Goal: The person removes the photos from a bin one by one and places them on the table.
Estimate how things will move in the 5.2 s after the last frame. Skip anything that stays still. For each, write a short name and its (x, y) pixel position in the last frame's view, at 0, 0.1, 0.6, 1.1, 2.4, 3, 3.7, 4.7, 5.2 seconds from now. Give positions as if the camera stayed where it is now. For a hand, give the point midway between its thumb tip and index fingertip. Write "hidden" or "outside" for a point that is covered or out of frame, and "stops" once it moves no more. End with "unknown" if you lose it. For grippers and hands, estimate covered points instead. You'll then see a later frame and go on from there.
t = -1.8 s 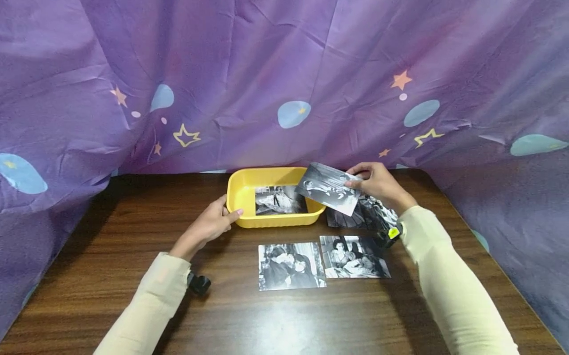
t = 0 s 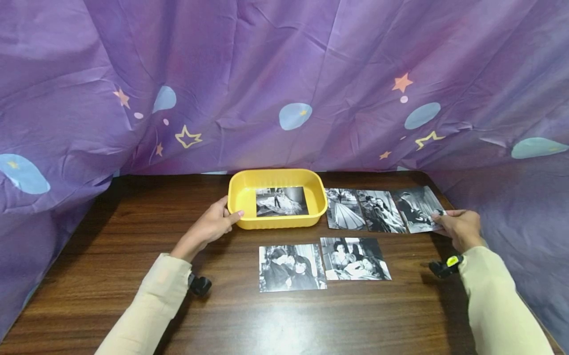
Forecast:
black-and-white photo of a street scene: (282, 202) (282, 202) (282, 202) (282, 202) (282, 202) (282, 202) (280, 203) (281, 199) (292, 188)
right hand: (438, 214) (438, 215) (441, 220) (441, 220) (326, 180) (299, 196) (295, 209) (302, 185) (314, 174)

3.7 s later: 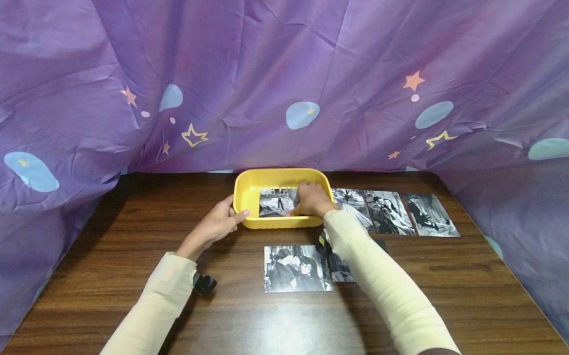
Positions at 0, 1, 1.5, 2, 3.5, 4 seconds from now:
black-and-white photo of a street scene: (285, 203) (287, 199) (298, 188) (336, 189) (426, 259) (425, 260)
right hand: (301, 209) (309, 185) (321, 174) (358, 175) (441, 243) (444, 242)

